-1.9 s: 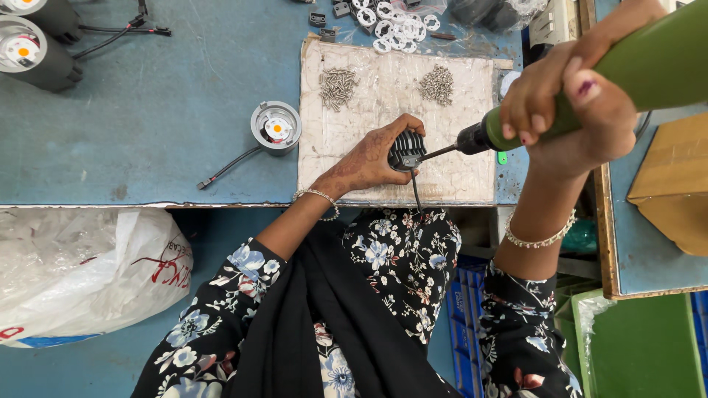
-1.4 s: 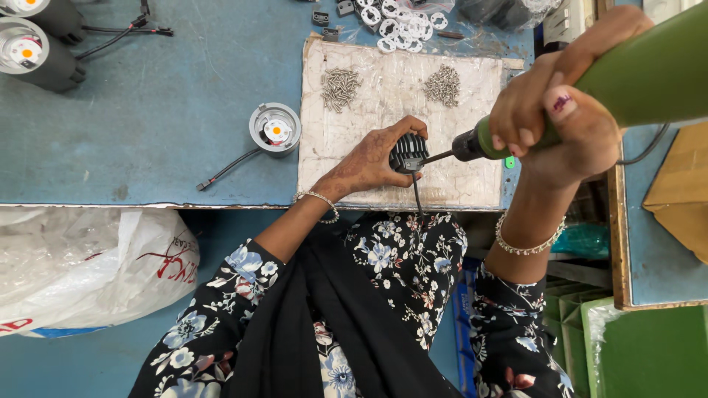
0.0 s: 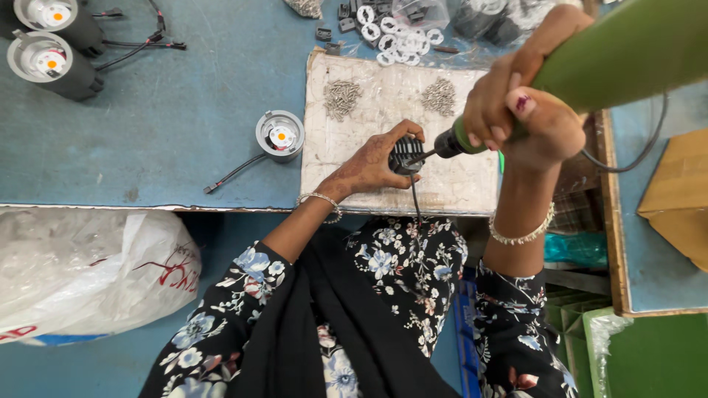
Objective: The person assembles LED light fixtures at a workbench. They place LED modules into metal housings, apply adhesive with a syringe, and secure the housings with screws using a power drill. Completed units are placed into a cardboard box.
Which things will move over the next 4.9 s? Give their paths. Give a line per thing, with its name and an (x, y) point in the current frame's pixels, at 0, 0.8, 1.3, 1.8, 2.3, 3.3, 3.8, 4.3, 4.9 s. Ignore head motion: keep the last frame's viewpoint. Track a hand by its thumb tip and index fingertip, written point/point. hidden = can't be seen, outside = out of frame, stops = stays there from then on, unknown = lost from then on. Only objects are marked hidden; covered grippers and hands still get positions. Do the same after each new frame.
green electric screwdriver: (564, 86) (657, 74) outside stops
grey LED light housing with cable: (406, 156) (401, 168) (211, 136) (147, 283) (181, 309) (364, 285) (363, 262) (204, 136) (110, 74)
left hand: (418, 184)/(421, 142) (416, 164)/(411, 128) (253, 88)/(207, 37) (264, 175)/(175, 79) (286, 198)/(213, 94) (370, 271)/(383, 175) (372, 259)/(382, 174) (252, 100)/(195, 21) (144, 80)/(125, 44)
right hand: (526, 91)/(531, 78) outside (520, 175)/(554, 167) (448, 162)/(459, 153) (452, 164)/(459, 157) (386, 254)/(380, 231) (387, 237)/(384, 224) (446, 161)/(454, 143) (440, 162)/(448, 144)

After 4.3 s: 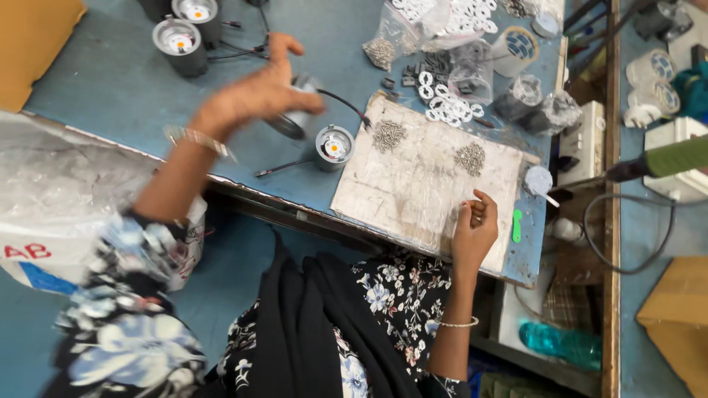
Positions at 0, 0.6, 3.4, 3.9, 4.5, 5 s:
grey LED light housing with cable: (293, 108) (220, 70) hidden (227, 34) stops
grey LED light housing with cable: hidden hidden outside (438, 223) (426, 200) (423, 210)
left hand: (321, 109)/(295, 49) (234, 88)/(229, 61) (327, 159)/(321, 142) (448, 260)/(469, 203) (432, 220)/(436, 172) (432, 236)/(438, 188)
right hand: (465, 203)/(474, 189) (458, 204)/(468, 191) outside (458, 239)/(466, 227) (435, 216)/(443, 203) (453, 200)/(450, 193)

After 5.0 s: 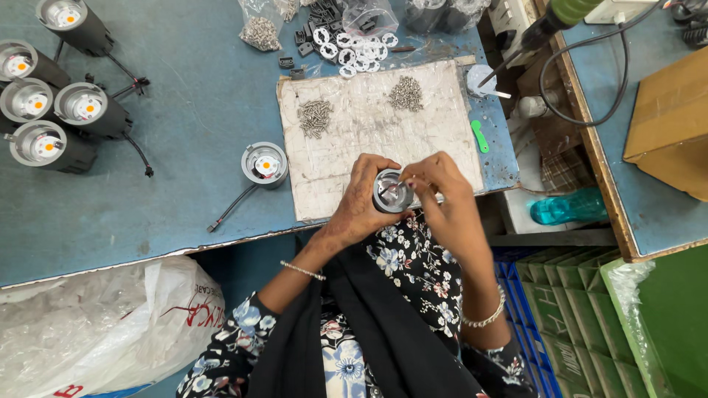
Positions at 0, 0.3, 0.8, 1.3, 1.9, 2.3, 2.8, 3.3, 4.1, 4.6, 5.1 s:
grey LED light housing with cable: (392, 191) (387, 185) (390, 178) (372, 162) stops
white plastic LED holder ring: hidden hidden hidden hidden hidden hidden hidden hidden (401, 142) (381, 150) (382, 148)
left hand: (411, 216)/(396, 165) (411, 207)/(387, 160) (404, 198)/(389, 152) (387, 180)/(371, 128) (375, 152)/(364, 124) (369, 157)/(369, 152) (366, 158)/(368, 158) (367, 151)/(369, 146) (365, 149)/(370, 148) (365, 151)/(374, 147) (375, 155)/(376, 146)
right hand: (414, 181)/(407, 175) (406, 182)/(403, 173) (410, 172)/(413, 162) (396, 144)/(389, 135) (382, 156)/(379, 139) (387, 154)/(384, 144) (374, 85)/(370, 77) (347, 69)/(350, 61) (398, 155)/(397, 130) (377, 163)/(381, 137) (387, 158)/(386, 143)

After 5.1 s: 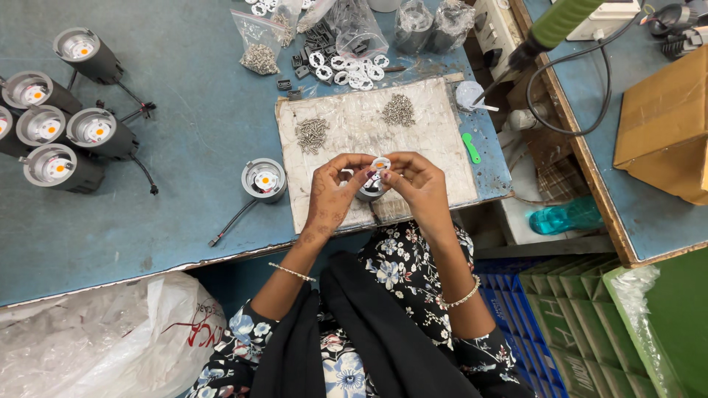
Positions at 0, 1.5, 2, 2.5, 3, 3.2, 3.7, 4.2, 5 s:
right hand: (385, 174)/(385, 159) (392, 179)/(392, 167) (389, 174)/(392, 165) (388, 173)/(391, 164) (389, 173)/(385, 167) (388, 174)/(387, 168) (498, 114)/(505, 92) (495, 101)/(494, 97) (493, 104)/(488, 106)

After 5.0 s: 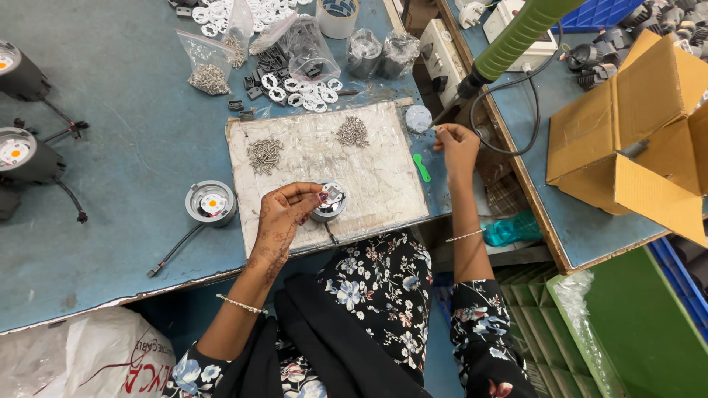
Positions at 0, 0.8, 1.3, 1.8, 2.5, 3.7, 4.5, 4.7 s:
thin paste applicator stick: (435, 128) (409, 158) (332, 198) (328, 207) (327, 212) (428, 133) hidden hidden
right hand: (441, 129)/(437, 130) (423, 152)/(418, 154) (360, 203)/(359, 196) (345, 220)/(343, 209) (356, 224)/(346, 213) (440, 139)/(439, 134) (344, 196)/(337, 188) (347, 196)/(341, 191)

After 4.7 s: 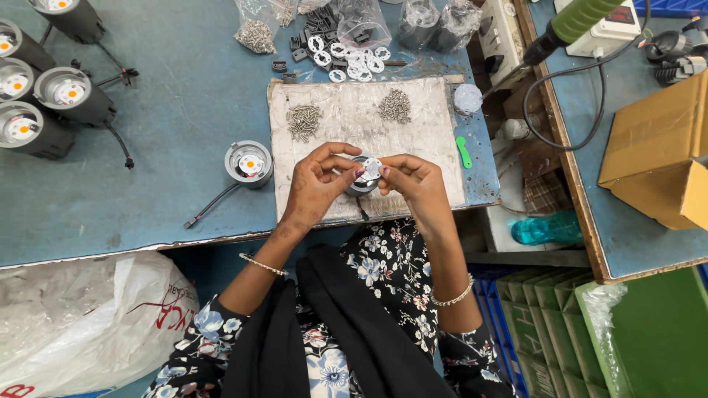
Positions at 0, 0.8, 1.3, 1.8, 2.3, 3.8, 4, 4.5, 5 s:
grey LED light housing with cable: (363, 179) (363, 179) (363, 179) (363, 179) (363, 179) (372, 181) (379, 192) (367, 201) (370, 198)
white plastic LED holder ring: (371, 169) (366, 171) (368, 173) (366, 169) (364, 170) (380, 182) (381, 191) (365, 199) (370, 201)
left hand: (358, 174)/(358, 155) (353, 179)/(353, 170) (357, 182)/(357, 172) (355, 175)/(353, 169) (354, 174)/(349, 170) (377, 207)/(346, 146) (385, 217)/(356, 165) (367, 228)/(347, 189) (367, 224)/(365, 206)
right hand: (384, 169)/(378, 164) (379, 178)/(378, 164) (379, 177)/(381, 171) (374, 172)/(375, 169) (374, 173)/(374, 169) (392, 187)/(392, 179) (393, 200)/(394, 190) (376, 200)/(379, 198) (381, 199)/(383, 200)

